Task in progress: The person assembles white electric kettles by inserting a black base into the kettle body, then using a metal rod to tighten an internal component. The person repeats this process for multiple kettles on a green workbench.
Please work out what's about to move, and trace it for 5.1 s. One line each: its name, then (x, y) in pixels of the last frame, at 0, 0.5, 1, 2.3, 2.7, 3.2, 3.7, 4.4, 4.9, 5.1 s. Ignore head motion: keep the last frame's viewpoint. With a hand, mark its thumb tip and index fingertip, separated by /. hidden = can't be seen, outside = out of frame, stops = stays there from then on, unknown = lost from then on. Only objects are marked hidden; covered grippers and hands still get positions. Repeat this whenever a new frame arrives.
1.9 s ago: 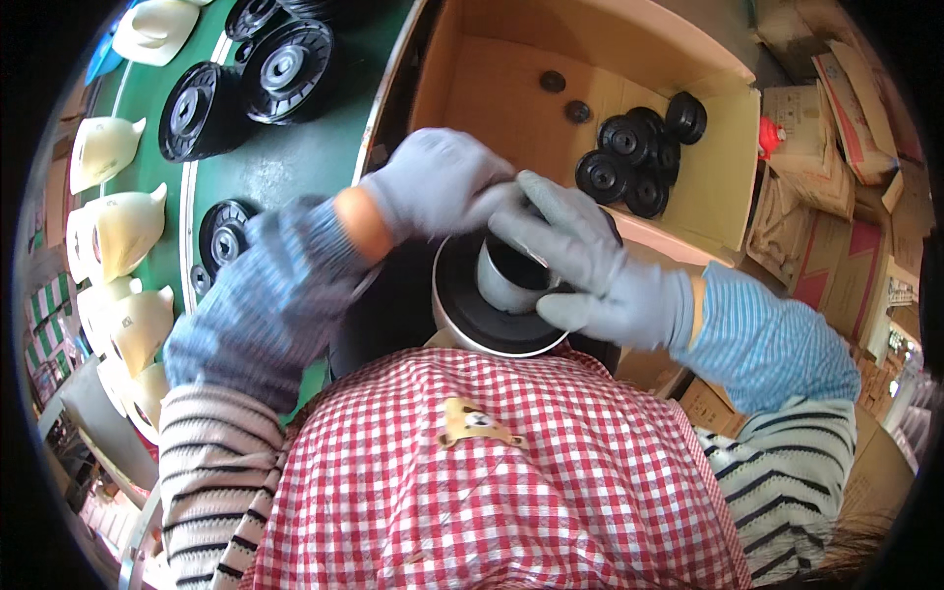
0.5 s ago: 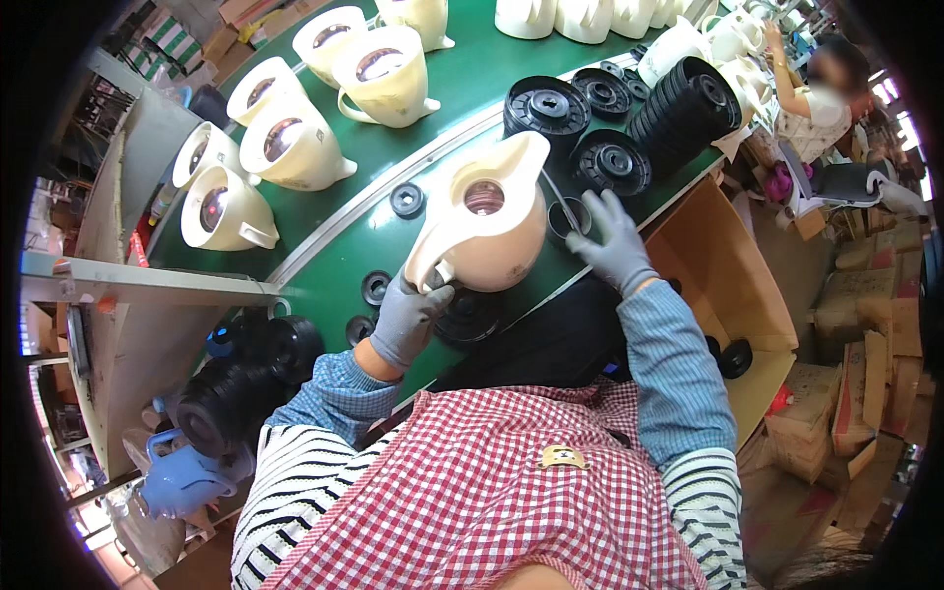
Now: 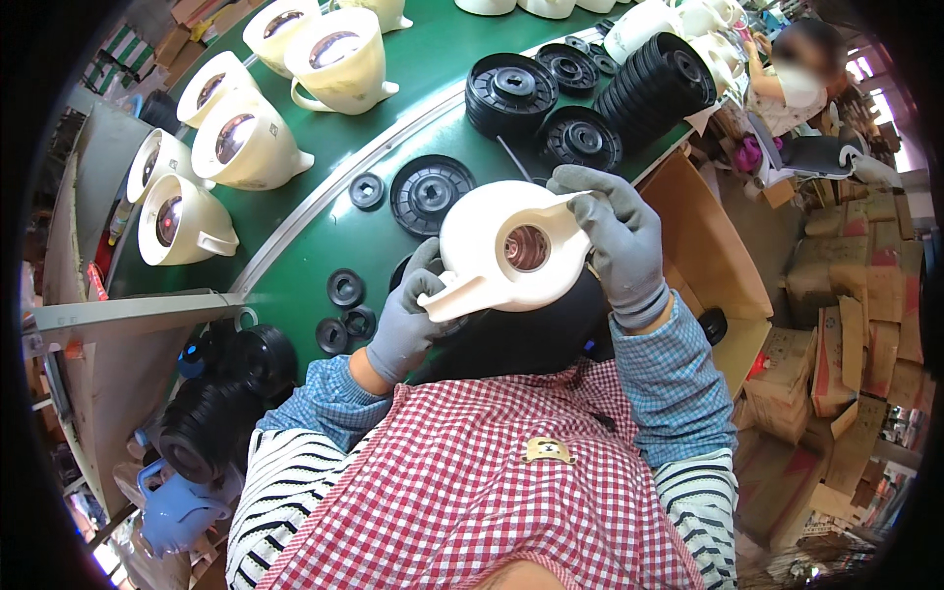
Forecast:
white kettle with black base: (512, 248) (532, 246) (506, 186) (489, 2) stops
white kettle body: (378, 10) (378, 10) (378, 10) outside outside (598, 271) (484, 269) (378, 246) (446, 242) (479, 268)
round black kettle base: (581, 140) (581, 140) (581, 140) (581, 140) (581, 140) (581, 140) (581, 140) (594, 145) (556, 429) (559, 455)
left hand: (464, 313)/(455, 288) (487, 336)/(494, 302) (412, 243)/(440, 203) outside outside (504, 274)/(522, 223) (487, 274)/(510, 248) (399, 251)/(417, 227) (446, 245)/(465, 215) (479, 268)/(499, 236)
right hand: (581, 198)/(564, 171) (587, 211)/(578, 173) (666, 227)/(663, 187) (638, 330)/(636, 318) (674, 261)/(678, 231) (670, 270)/(647, 224) (560, 284)/(540, 219) (631, 148)/(635, 149) (586, 461)/(562, 420) (576, 506)/(541, 413)

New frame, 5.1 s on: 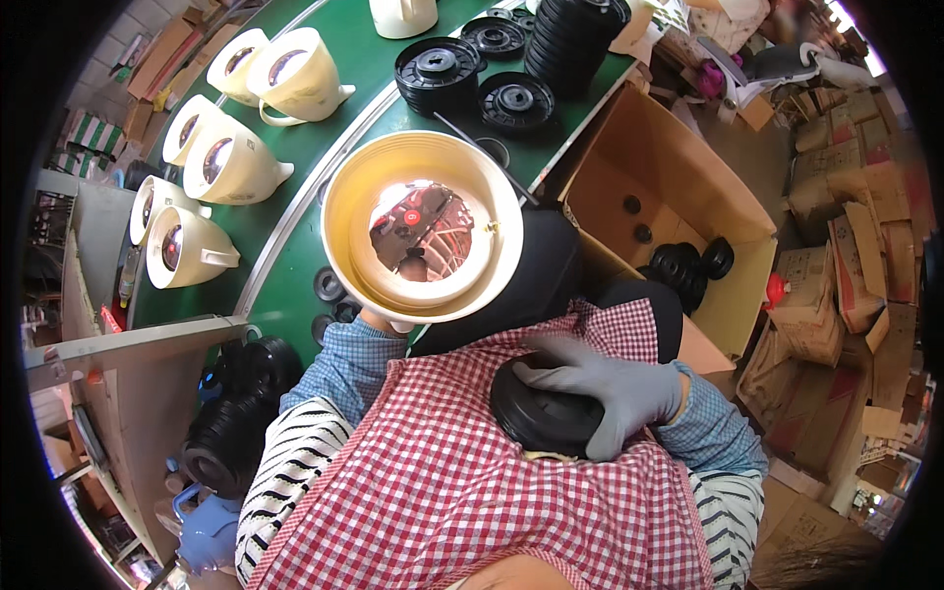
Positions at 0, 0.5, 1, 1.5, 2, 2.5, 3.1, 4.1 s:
white kettle body: (420, 229) (512, 263) (530, 299) (540, 281) (527, 274) (566, 292) (576, 277) (628, 359)
round black kettle base: (549, 404) (662, 335) (638, 329) (651, 311) (645, 325) (673, 344) (676, 322) hidden
left hand: (428, 232)/(445, 200) (500, 247)/(518, 216) (532, 268)/(548, 238) (493, 250)/(502, 207) (508, 249)/(519, 211) (516, 245)/(524, 211) (529, 246)/(538, 211) (603, 370)/(638, 308)
right hand: (580, 459)/(520, 362) (635, 422)/(681, 267) (602, 409)/(641, 282) (658, 325)/(641, 246) (617, 387)/(666, 276) (629, 373)/(674, 271) (677, 311)/(663, 248) (660, 378)/(666, 307)

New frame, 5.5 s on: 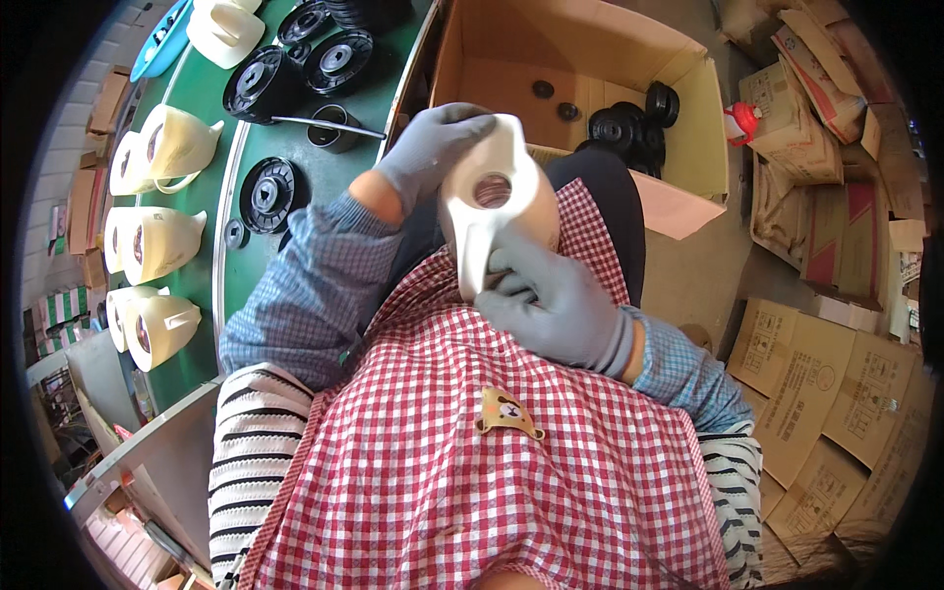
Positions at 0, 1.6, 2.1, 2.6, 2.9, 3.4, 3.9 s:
white kettle body: (499, 204) (524, 217) (516, 225) (521, 208) (507, 165) (511, 227) (489, 166)
metal socket tool with rod handle: (330, 127) (330, 127) (330, 127) (330, 127) (330, 127) (330, 130) (431, 97)
round black kettle base: hidden hidden hidden hidden hidden (512, 197) (515, 178)
left hand: (488, 123)/(489, 122) (502, 189)/(502, 155) (458, 278)/(462, 243) (413, 217)/(435, 226) (428, 192)/(467, 183) (352, 165)/(360, 131) (377, 95)/(378, 87)
right hand: (501, 277)/(502, 224) (554, 177)/(539, 154) (557, 189)/(554, 176) (583, 181)/(573, 168) (603, 214)/(594, 170) (564, 197)/(548, 167) (525, 110)/(513, 46)

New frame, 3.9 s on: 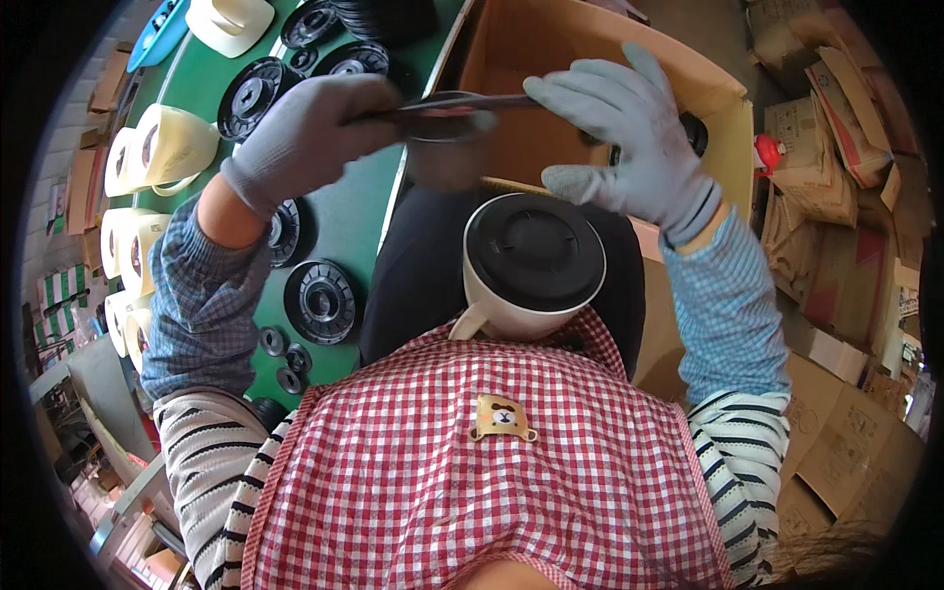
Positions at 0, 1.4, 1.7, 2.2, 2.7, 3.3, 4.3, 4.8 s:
white kettle body: (528, 277) (528, 277) (528, 277) (528, 277) (528, 277) (528, 277) (528, 277) (421, 213)
metal socket tool with rod handle: (447, 133) (540, 218) (551, 206) (532, 172) (546, 210) (533, 205) (535, 169) (511, 78)
round black kettle base: (535, 251) (535, 251) (520, 237) (524, 224) (534, 253) (527, 246) (528, 218) hidden
left hand: (389, 140)/(389, 127) (631, 369)/(649, 325) (638, 350)/(640, 322) (440, 143)/(445, 186) (481, 221)/(475, 210) (497, 165)/(480, 178) (478, 134)/(488, 100) (379, 262)/(374, 245)
right hand: (552, 174)/(545, 97) (673, 131)/(527, 149) (547, 135)/(495, 148) (593, 233)/(611, 226) (597, 210)/(618, 194) (577, 233)/(548, 194) (597, 219)/(563, 155) (560, 111)/(533, 63)

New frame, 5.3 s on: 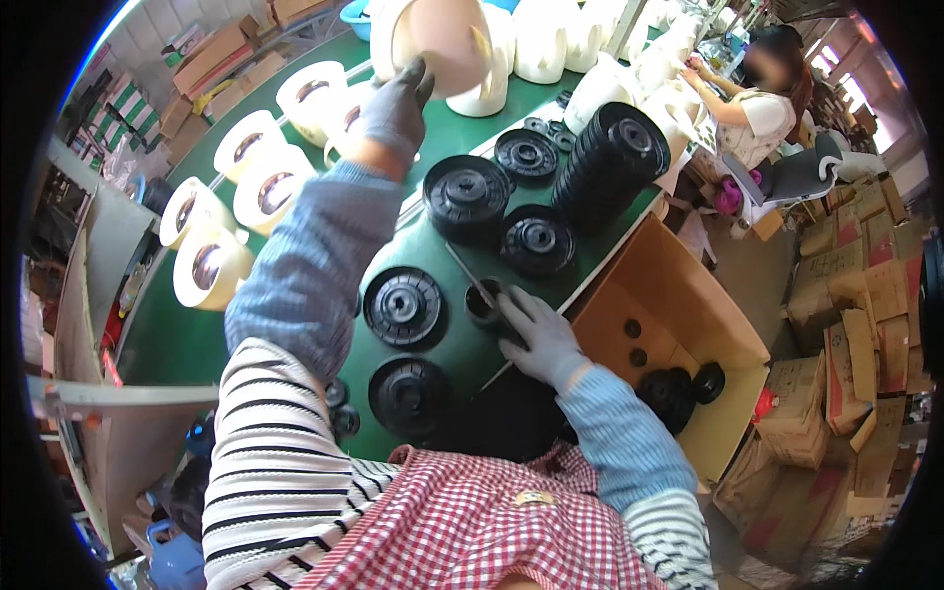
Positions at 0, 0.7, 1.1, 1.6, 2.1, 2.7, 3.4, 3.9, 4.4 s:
white kettle body: (435, 40) (399, 72) (413, 81) stops
white kettle body: (351, 118) (351, 118) (362, 130) (389, 270) (494, 408) (379, 389) (393, 362) (473, 393) (515, 452)
round black kettle base: (537, 240) (537, 240) (537, 240) (537, 240) (537, 240) (537, 240) (590, 404) (544, 530) (607, 497)
left hand: (406, 72)/(398, 64) (433, 94)/(406, 97) (355, 160)/(353, 130) (376, 310)/(379, 290) (440, 410)/(459, 376) (400, 362)/(416, 329) (393, 347)/(408, 315) (439, 379)/(464, 345) (489, 418)/(523, 398)
right hand: (510, 342)/(504, 295) (613, 438)/(616, 417) (594, 424)/(596, 400) (516, 263)/(506, 228) (572, 409)/(542, 349) (499, 305)/(494, 278) (595, 429)/(588, 401) (546, 583)/(518, 496) (594, 576)/(653, 487)

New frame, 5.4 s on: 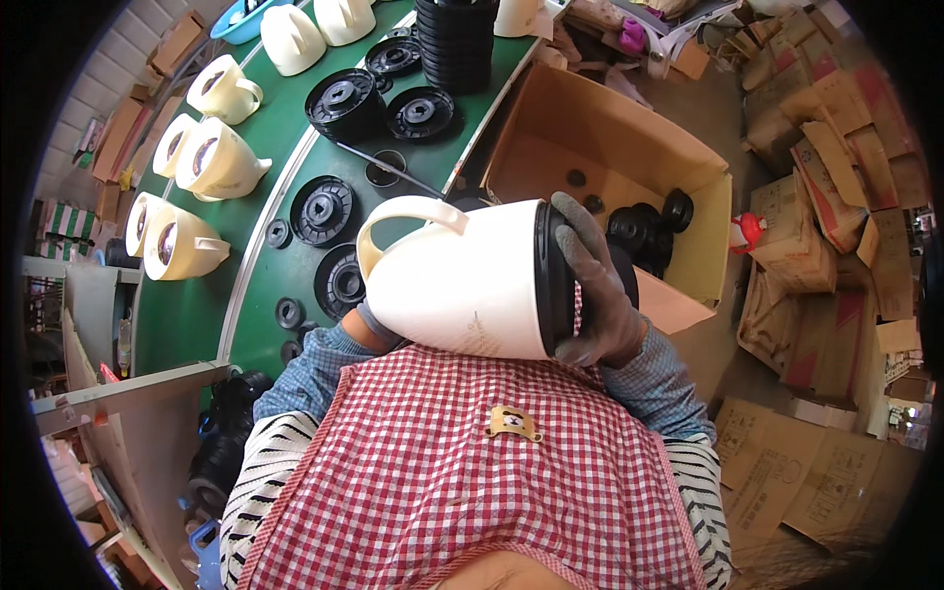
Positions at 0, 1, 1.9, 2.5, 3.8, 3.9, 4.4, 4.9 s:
white kettle body: (454, 280) (495, 246) (502, 262) (519, 242) (554, 290) (553, 282) (548, 309) (537, 317)
round black kettle base: (558, 280) (616, 246) (618, 283) hidden hidden hidden hidden hidden
left hand: (424, 272)/(449, 238) (444, 237)/(450, 198) (444, 248)/(468, 214) (484, 215)/(489, 175) (514, 322)/(510, 258) (535, 296)/(536, 252) (549, 310)/(559, 259) (543, 302)/(545, 268)
right hand: (557, 369)/(551, 232) (623, 260)/(597, 181) (589, 311)/(607, 216) (650, 257)/(634, 206) (560, 320)/(590, 242) (554, 323)/(590, 256) (576, 303)/(583, 264) (549, 302)/(565, 271)

